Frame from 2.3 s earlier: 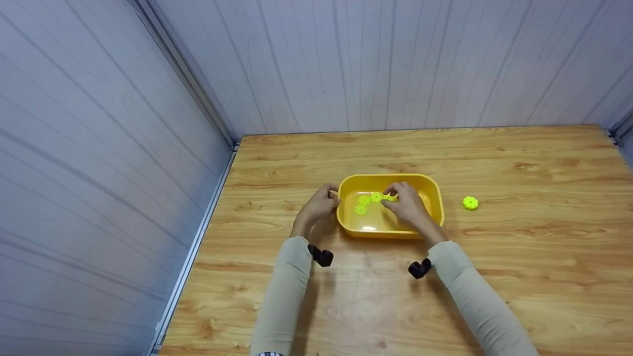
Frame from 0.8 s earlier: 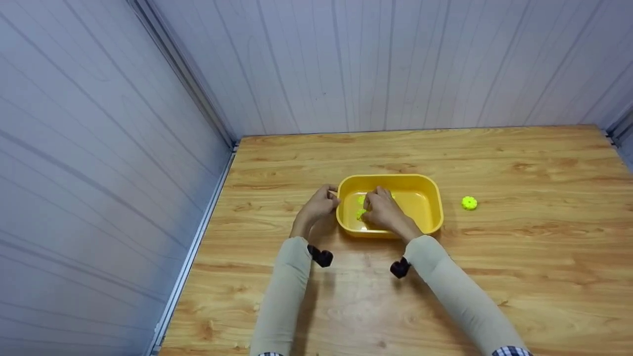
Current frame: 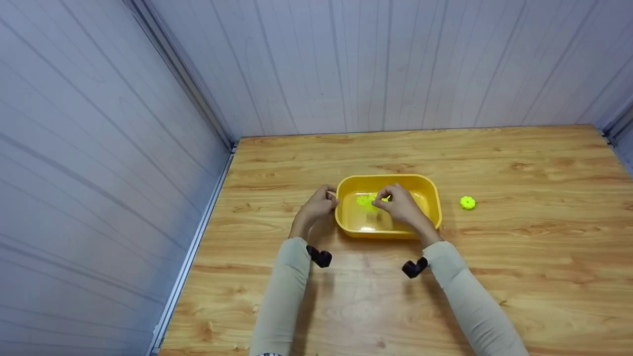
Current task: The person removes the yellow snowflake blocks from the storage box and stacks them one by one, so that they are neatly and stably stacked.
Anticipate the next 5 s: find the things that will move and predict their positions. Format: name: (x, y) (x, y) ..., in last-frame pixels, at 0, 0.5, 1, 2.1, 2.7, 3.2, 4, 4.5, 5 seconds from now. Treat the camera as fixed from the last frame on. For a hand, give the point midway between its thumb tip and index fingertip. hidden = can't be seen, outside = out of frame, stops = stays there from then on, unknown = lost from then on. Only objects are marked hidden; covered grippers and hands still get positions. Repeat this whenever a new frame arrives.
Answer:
yellow snowflake block: (372, 206) (379, 204) (395, 193) (447, 187) (466, 198) stops
right hand: (372, 201) (381, 198) (397, 189) (451, 183) (471, 193) (473, 196) (470, 196) (472, 196) (475, 192)

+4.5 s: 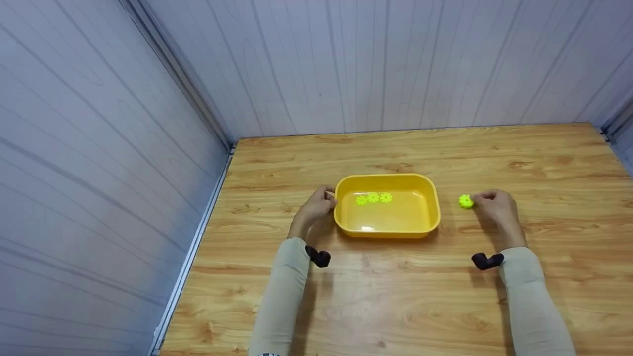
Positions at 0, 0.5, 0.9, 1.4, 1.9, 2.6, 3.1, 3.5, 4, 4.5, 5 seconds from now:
right hand: (471, 195) (474, 190) (463, 183) (431, 175) (408, 176) (389, 186) (384, 191) (383, 196) (388, 202) (386, 198) (388, 190)

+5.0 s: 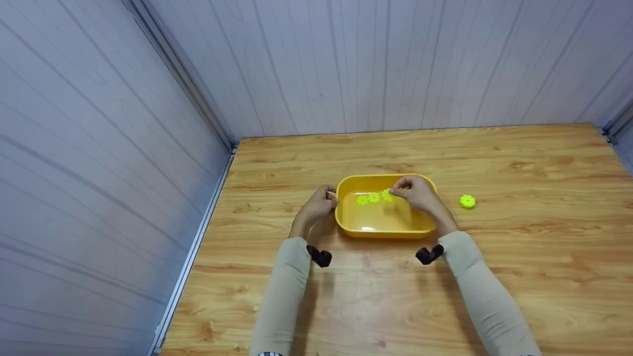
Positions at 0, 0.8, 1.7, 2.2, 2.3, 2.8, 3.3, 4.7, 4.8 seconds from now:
yellow snowflake block: (388, 194) (405, 184) (447, 184) (462, 193) (465, 194) (467, 199) stops
right hand: (389, 190) (408, 179) (451, 179) (466, 187) (468, 188) (472, 193) (471, 193) (474, 187) (472, 184)

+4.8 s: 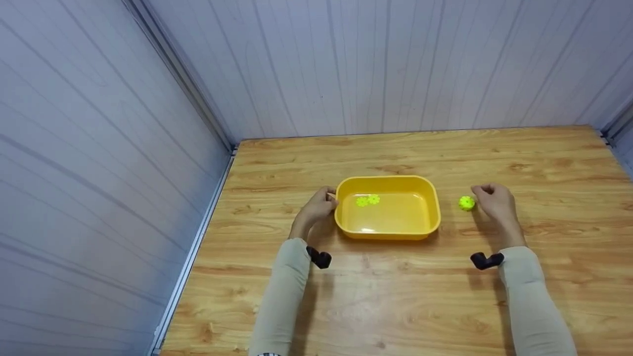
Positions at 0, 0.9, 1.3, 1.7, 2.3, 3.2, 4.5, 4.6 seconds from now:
yellow snowflake block: (374, 199) (374, 199) (374, 199) (374, 199) (374, 199) (373, 202) (383, 194) (385, 192)
right hand: (471, 186) (425, 173) (405, 175) (392, 182) (378, 190) (371, 200) (386, 189) (388, 187)

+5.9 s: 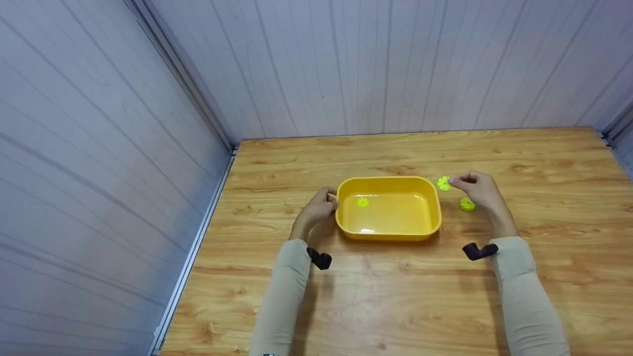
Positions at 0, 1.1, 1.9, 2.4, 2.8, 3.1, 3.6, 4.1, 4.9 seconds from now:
yellow snowflake block: (444, 183) (468, 200) stops
right hand: (448, 178) (472, 196) (472, 198) (473, 198) (476, 195) (477, 189) (455, 179) (423, 175) (383, 185)

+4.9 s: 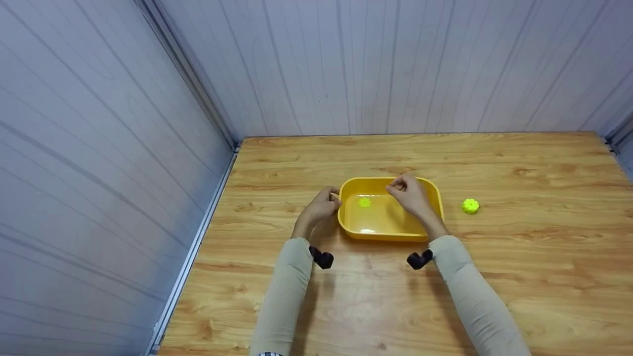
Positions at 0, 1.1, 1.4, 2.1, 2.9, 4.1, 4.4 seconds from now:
yellow snowflake block: (365, 203) (365, 203) (365, 202) (366, 210) (370, 205) (415, 184) (429, 183)
right hand: (386, 185) (366, 199) (363, 200) (367, 207) (371, 199) (418, 179) (432, 179)

